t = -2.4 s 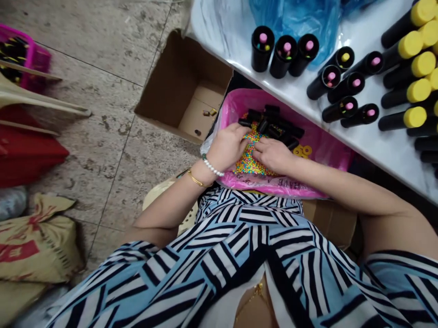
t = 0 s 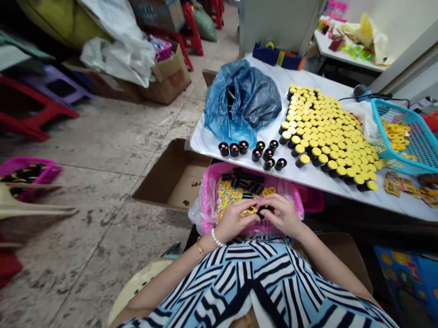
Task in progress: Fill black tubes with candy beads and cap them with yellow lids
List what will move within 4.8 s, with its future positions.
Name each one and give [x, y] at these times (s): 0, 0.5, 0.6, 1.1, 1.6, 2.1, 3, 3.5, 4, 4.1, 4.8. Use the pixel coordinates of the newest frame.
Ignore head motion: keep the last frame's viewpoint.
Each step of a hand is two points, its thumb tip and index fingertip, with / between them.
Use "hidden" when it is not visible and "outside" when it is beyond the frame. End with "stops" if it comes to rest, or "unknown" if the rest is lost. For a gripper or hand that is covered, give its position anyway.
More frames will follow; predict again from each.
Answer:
pink plastic basket: [252, 199] [254, 202] [252, 203] [252, 206] [240, 209] [236, 212] [238, 192] stops
black tube: [224, 149] [224, 149] [224, 149] [224, 149] [224, 149] [224, 149] [232, 150] [236, 149] [243, 144] stops
black tube: [234, 149] [234, 149] [234, 149] [234, 149] [234, 149] [234, 149] [242, 154] [244, 155] [245, 157] [245, 157] [242, 160]
black tube: [244, 147] [244, 147] [244, 147] [244, 147] [244, 147] [244, 147] [249, 147] [249, 147] [252, 146] stops
black tube: [269, 164] [269, 164] [269, 164] [269, 164] [269, 164] [269, 164] [269, 164] [264, 165] [261, 162] stops
black tube: [263, 210] [296, 170] [294, 168] [294, 168] [294, 168] [294, 168] [287, 161] [280, 156] [275, 153] stops
left hand: [258, 216]/[260, 205] [214, 216]/[209, 205] [210, 217]/[206, 205] [209, 221]/[204, 205] [195, 213]/[193, 196] [189, 215]/[189, 196] [236, 161]/[232, 143] [251, 177]/[234, 139] [256, 166]/[242, 135] [256, 166]/[242, 135] [250, 167]/[246, 157]
right hand: [264, 211]/[258, 205] [293, 173]/[294, 162] [293, 172]/[295, 159] [294, 173]/[296, 171] [291, 177]/[291, 177] [287, 177]/[288, 177] [278, 172]/[290, 161] [267, 172]/[284, 152] [260, 165]/[282, 145] [260, 165]/[281, 144] [272, 196]/[269, 194]

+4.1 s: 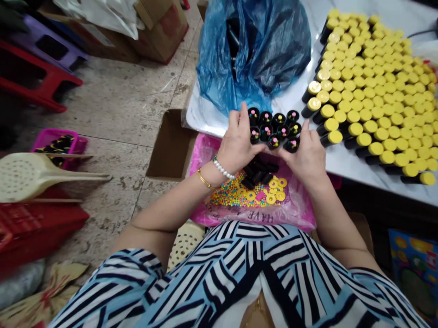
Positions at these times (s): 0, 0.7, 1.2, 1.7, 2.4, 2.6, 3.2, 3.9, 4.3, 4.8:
black tube: [255, 135] [251, 140] [306, 184] [321, 162] [321, 162] [321, 160] [321, 159] [323, 156] [321, 159] [340, 151]
yellow lid: hidden hidden [325, 175] [328, 161] [327, 161] [327, 160] [328, 159] [328, 156] [326, 159] [347, 150]
left hand: [269, 146]/[251, 104] [261, 148]/[256, 135] [304, 185]/[308, 173] [321, 169]/[319, 162] [320, 169]/[325, 162] [332, 158]/[331, 155] [325, 169]/[332, 157] [323, 166]/[332, 162] [324, 167]/[334, 157] [300, 187]/[303, 171]
right hand: [273, 145]/[304, 116] [285, 180]/[282, 176] [327, 173]/[329, 168] [331, 156]/[334, 159] [328, 153]/[338, 159] [331, 153]/[336, 157] [349, 146]/[334, 156] [325, 157]/[331, 155] [328, 158]/[331, 155] [342, 148]/[352, 149]

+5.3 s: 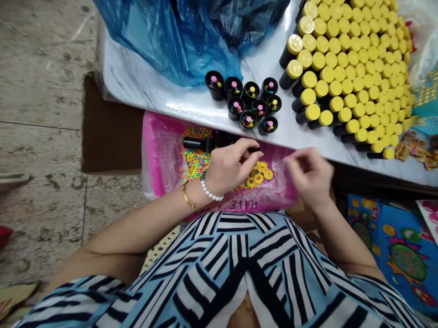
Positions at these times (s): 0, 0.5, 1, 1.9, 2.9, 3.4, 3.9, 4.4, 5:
black tube: [268, 126] [270, 128] [280, 136] [281, 136] [281, 138] [285, 141] [281, 144] [288, 147] [322, 128]
yellow lid: hidden [272, 170] [292, 135] [287, 135] [288, 136] [289, 141] [287, 143] [295, 146] [329, 127]
left hand: [260, 154]/[258, 148] [270, 142]/[268, 121] [283, 145]/[284, 130] [283, 144]/[289, 135] [292, 145]/[293, 139] [291, 133]/[290, 143] [287, 151]/[288, 149] [288, 154]/[292, 143] [203, 157]/[195, 150]
right hand: [286, 158]/[287, 158] [268, 172]/[270, 168] [298, 126]/[300, 132] [293, 122]/[299, 134] [295, 121]/[301, 136] [293, 126]/[299, 138] [295, 137]/[300, 142] [283, 152]/[296, 143] [293, 155]/[302, 153]

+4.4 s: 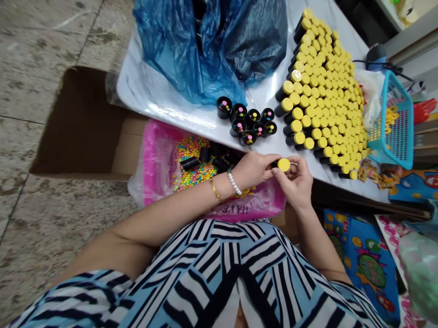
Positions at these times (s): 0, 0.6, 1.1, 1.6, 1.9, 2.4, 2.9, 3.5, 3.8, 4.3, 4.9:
black tube: [238, 128] [238, 128] [238, 128] [238, 128] [238, 128] [238, 128] [233, 130] [252, 160] [265, 157] stops
black tube: [278, 165] [305, 152] stops
yellow lid: [284, 165] [311, 152] stops
yellow lid: hidden hidden hidden hidden hidden hidden hidden hidden [256, 187] [284, 172] [271, 155]
black tube: hidden [187, 162] [219, 176] [249, 171] hidden hidden hidden hidden hidden hidden hidden
black tube: hidden hidden [237, 173] [275, 164] [273, 156] [273, 151] [222, 199] hidden hidden hidden hidden
left hand: [278, 171]/[281, 162] [198, 168]/[191, 161] [222, 181]/[223, 170] [252, 177]/[255, 159] [268, 161]/[272, 150] [264, 158]/[271, 145] [239, 141]/[233, 125] [255, 165]/[254, 150] [261, 161]/[269, 150] [267, 162]/[269, 149] [267, 161]/[272, 147]
right hand: [275, 169]/[285, 162] [282, 172]/[289, 171] [238, 182]/[238, 168] [268, 169]/[277, 155] [270, 169]/[287, 150] [272, 160]/[279, 146] [266, 157]/[269, 149] [242, 192]/[244, 184] [252, 190]/[257, 182] [281, 176]/[281, 174] [273, 154]/[272, 144]

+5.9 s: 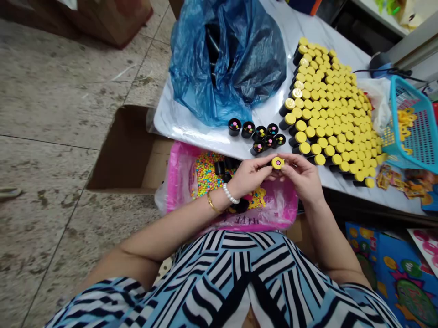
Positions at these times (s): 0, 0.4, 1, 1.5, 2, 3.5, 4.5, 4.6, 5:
black tube: [274, 164] [274, 164] [277, 162] [277, 166] [276, 168] [322, 165] stops
yellow lid: [278, 163] [277, 163] [281, 161] [281, 166] [279, 167] [326, 163] stops
left hand: [278, 168]/[281, 156] [279, 167]/[281, 155] [277, 171]/[282, 155] [276, 171]/[281, 158] [277, 171]/[283, 161] [249, 185]/[253, 175] [260, 159]/[250, 146] [262, 157]/[251, 144] [258, 160]/[257, 148]
right hand: [278, 168]/[278, 157] [276, 171]/[279, 157] [279, 168]/[282, 154] [284, 171]/[288, 155] [276, 162]/[287, 163] [263, 186]/[258, 176] [276, 151]/[285, 135] [275, 161]/[280, 149] [263, 197]/[262, 193]

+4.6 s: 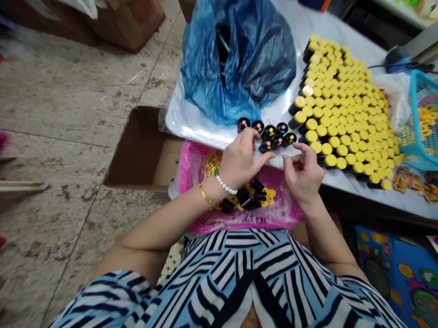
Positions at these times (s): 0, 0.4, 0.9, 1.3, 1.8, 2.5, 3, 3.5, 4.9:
black tube: [266, 146] [265, 152] [276, 160] [278, 160] [277, 160] [281, 162] [285, 154] [280, 161] [342, 168]
yellow lid: hidden hidden [272, 203] [288, 159] [282, 159] [284, 161] [289, 153] [285, 159] [348, 167]
left hand: [272, 155]/[261, 141] [268, 158]/[267, 146] [277, 165]/[279, 153] [279, 166]/[283, 154] [283, 161]/[284, 154] [283, 167]/[288, 151] [287, 155]/[294, 152] [284, 157]/[290, 156] [273, 159]/[269, 156]
right hand: [285, 160]/[291, 147] [271, 197]/[270, 192] [275, 200]/[268, 180] [291, 160]/[291, 156] [283, 159]/[286, 156] [283, 164]/[284, 153] [282, 162]/[282, 151] [301, 165]/[298, 160] [337, 178]/[350, 181]

